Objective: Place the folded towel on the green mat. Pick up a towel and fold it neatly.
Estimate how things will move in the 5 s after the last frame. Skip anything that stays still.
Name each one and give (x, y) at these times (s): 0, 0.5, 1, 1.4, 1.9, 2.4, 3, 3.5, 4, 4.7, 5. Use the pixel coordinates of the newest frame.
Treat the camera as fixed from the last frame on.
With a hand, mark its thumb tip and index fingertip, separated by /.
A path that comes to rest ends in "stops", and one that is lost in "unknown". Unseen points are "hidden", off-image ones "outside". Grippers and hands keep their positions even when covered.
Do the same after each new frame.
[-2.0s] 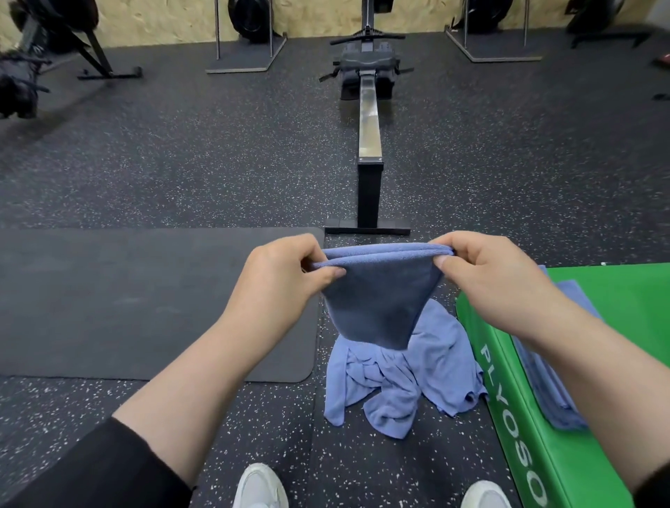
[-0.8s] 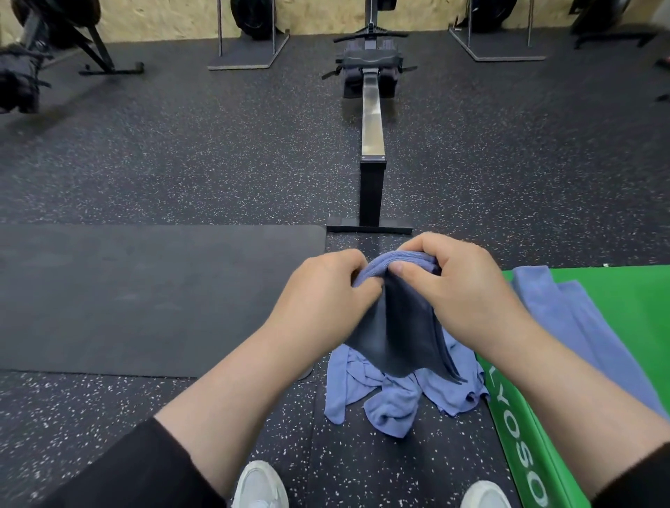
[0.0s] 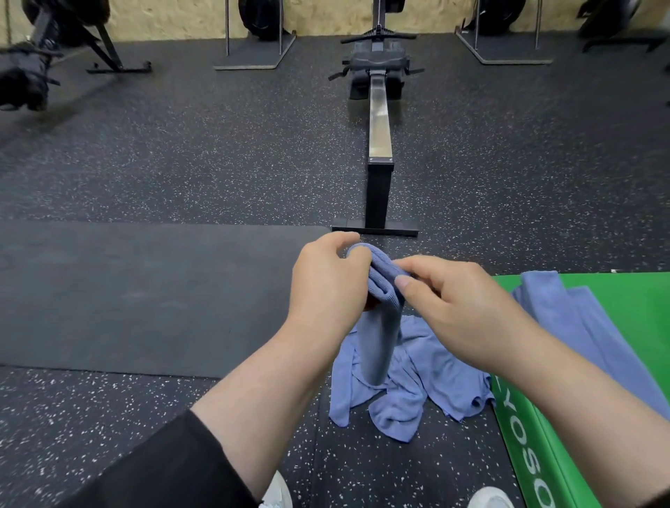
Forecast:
blue microfiber towel: (381, 314) (406, 308) (398, 300) (395, 287) (409, 291) (411, 292) (375, 278) (354, 280) (386, 267) outside (630, 345)
left hand: (362, 253)/(368, 232) (400, 255)/(403, 250) (383, 241)/(392, 233) (380, 241)/(396, 231) (383, 237)/(399, 232) (397, 248)/(403, 227) (352, 197)/(360, 196) (318, 196)/(319, 199) (335, 188)/(335, 196) (607, 211)/(589, 212) (601, 261)/(594, 251)
right hand: (395, 283)/(380, 282) (410, 269)/(410, 259) (409, 259)/(429, 254) (409, 259)/(418, 248) (424, 249)/(426, 239) (420, 247)/(416, 234) (382, 282)/(391, 292) (373, 339)/(383, 332) (464, 348)/(452, 328) outside outside

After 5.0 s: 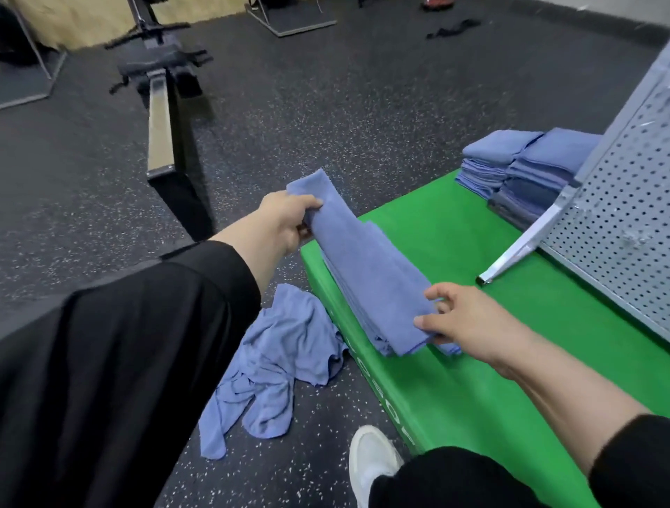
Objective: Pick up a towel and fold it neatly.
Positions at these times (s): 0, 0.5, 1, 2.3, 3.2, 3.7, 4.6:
blue microfiber towel: (366, 267) (363, 259) (167, 268) stops
blue microfiber towel with printed logo: (298, 337) (298, 337) (298, 337) (298, 337) (271, 330) (247, 316) (131, 352)
left hand: (321, 206)/(310, 201) (330, 238)/(321, 226) (373, 289)/(368, 269) (185, 337)/(188, 339) (213, 355)/(216, 357) (170, 314)/(178, 307) (63, 281)/(80, 309)
right hand: (415, 326)/(418, 302) (396, 323)/(402, 290) (383, 310)/(378, 296) (254, 301)/(254, 295) (264, 341)/(266, 344) (231, 266)/(223, 268) (88, 249)/(80, 258)

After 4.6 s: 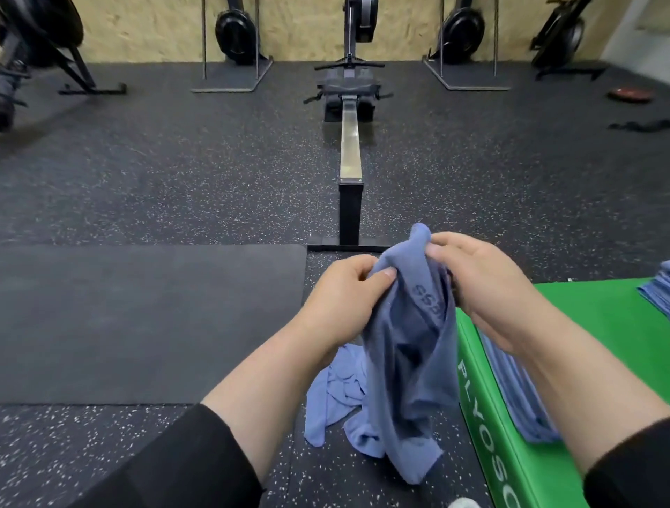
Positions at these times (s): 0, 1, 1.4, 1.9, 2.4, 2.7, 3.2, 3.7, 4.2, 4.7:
blue microfiber towel with printed logo: (410, 340) (405, 336) (384, 342) (398, 310) (387, 352) (382, 346) (388, 323) (379, 355) (383, 354) (389, 332)
left hand: (393, 266)/(383, 290) (362, 309)/(359, 327) (366, 276)/(368, 282) (363, 297)/(339, 318) (376, 281)/(373, 298) (377, 281)/(363, 292) (362, 266)/(352, 286) (380, 271)/(356, 293) (371, 261)/(356, 285) (366, 282)/(359, 299)
right hand: (421, 251)/(408, 255) (444, 220)/(435, 233) (371, 275)/(372, 266) (425, 227)/(421, 240) (371, 291)/(362, 268) (382, 267)/(385, 277) (379, 287)/(377, 262) (370, 285)/(376, 295) (361, 308)/(354, 297) (415, 245)/(416, 262)

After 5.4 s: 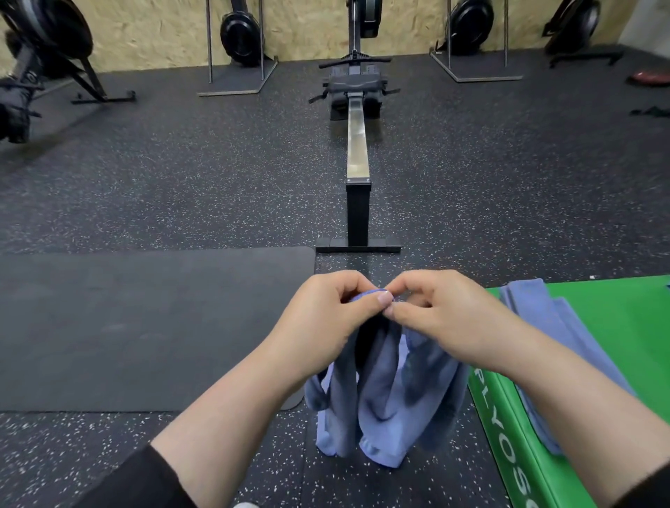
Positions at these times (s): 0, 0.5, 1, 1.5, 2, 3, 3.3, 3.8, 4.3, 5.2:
blue microfiber towel with printed logo: (393, 372) (399, 331) (387, 382) (401, 320) (378, 358) (374, 354) (369, 360) (383, 338) (378, 371) (419, 382)
left hand: (388, 293)/(383, 308) (362, 288)/(354, 304) (381, 291)/(384, 306) (342, 281)/(346, 292) (358, 264)/(351, 293) (366, 272)/(383, 287) (376, 280)/(383, 291) (358, 312)/(407, 287) (387, 306)/(374, 321) (413, 315)/(401, 323)
right hand: (380, 305)/(381, 308) (427, 269)/(433, 286) (377, 306)/(387, 317) (422, 261)/(424, 281) (420, 273)/(405, 257) (404, 274)/(394, 275) (397, 281)/(385, 283) (396, 281)/(386, 275) (388, 288)/(380, 287) (414, 294)/(396, 299)

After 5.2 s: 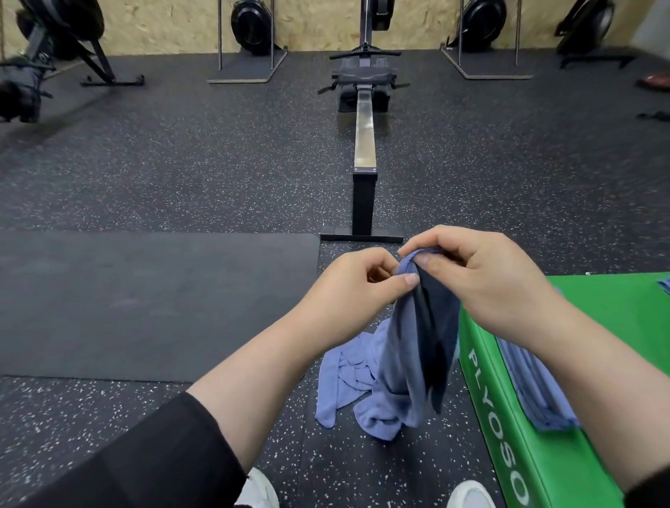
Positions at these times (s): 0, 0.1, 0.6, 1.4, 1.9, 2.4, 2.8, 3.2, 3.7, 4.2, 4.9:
blue microfiber towel with printed logo: (419, 335) (427, 341) (403, 323) (393, 321) (375, 324) (373, 320) (360, 341) (366, 331) (360, 356) (342, 339) (382, 363)
left hand: (416, 279)/(405, 286) (423, 277)/(406, 288) (372, 287)/(380, 282) (314, 276)/(326, 283) (282, 280)/(282, 286) (227, 320)/(232, 321) (221, 299)/(243, 301) (238, 304)/(244, 307) (225, 291)/(230, 304) (277, 242)/(277, 263) (380, 300)/(371, 293)
right hand: (417, 259)/(402, 262) (421, 257)/(405, 258) (454, 241)/(438, 242) (461, 242)/(448, 243) (461, 245)/(446, 247) (467, 253)/(451, 255) (471, 267)/(459, 267) (486, 275)/(473, 276) (495, 290)/(487, 292) (488, 310)/(478, 311) (371, 248)/(372, 270)

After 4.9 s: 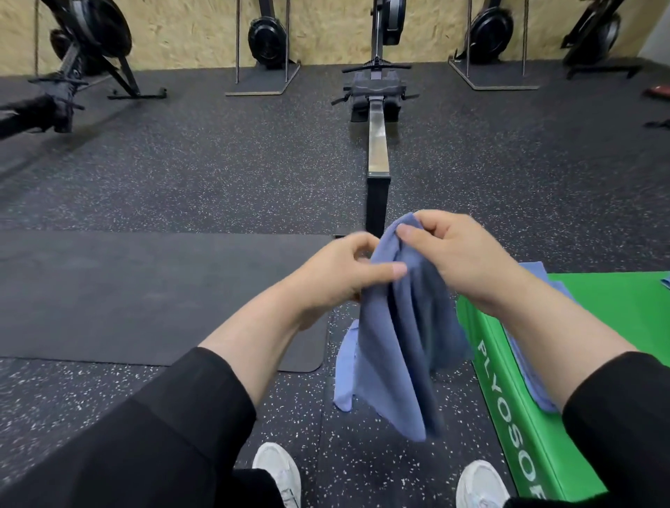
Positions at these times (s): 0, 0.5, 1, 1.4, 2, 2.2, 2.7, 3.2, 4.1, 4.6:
blue microfiber towel with printed logo: (405, 319) (408, 285) (386, 290) (398, 290) (390, 307) (385, 304) (393, 272) (396, 280) (407, 277) (389, 275)
left hand: (404, 268)/(395, 265) (310, 272)/(311, 278) (283, 230)/(291, 241) (278, 234)/(291, 245) (332, 244)/(331, 248) (365, 233)/(368, 241) (400, 236)/(403, 244) (371, 252)/(388, 241) (372, 271)/(356, 285) (350, 244)/(342, 249)
right hand: (396, 226)/(396, 245) (490, 206)/(490, 230) (508, 234)/(500, 254) (518, 229)/(517, 253) (459, 253)/(453, 257) (424, 243)/(424, 262) (402, 234)/(403, 256) (418, 246)/(405, 247) (439, 239)/(421, 239) (436, 241)/(422, 238)

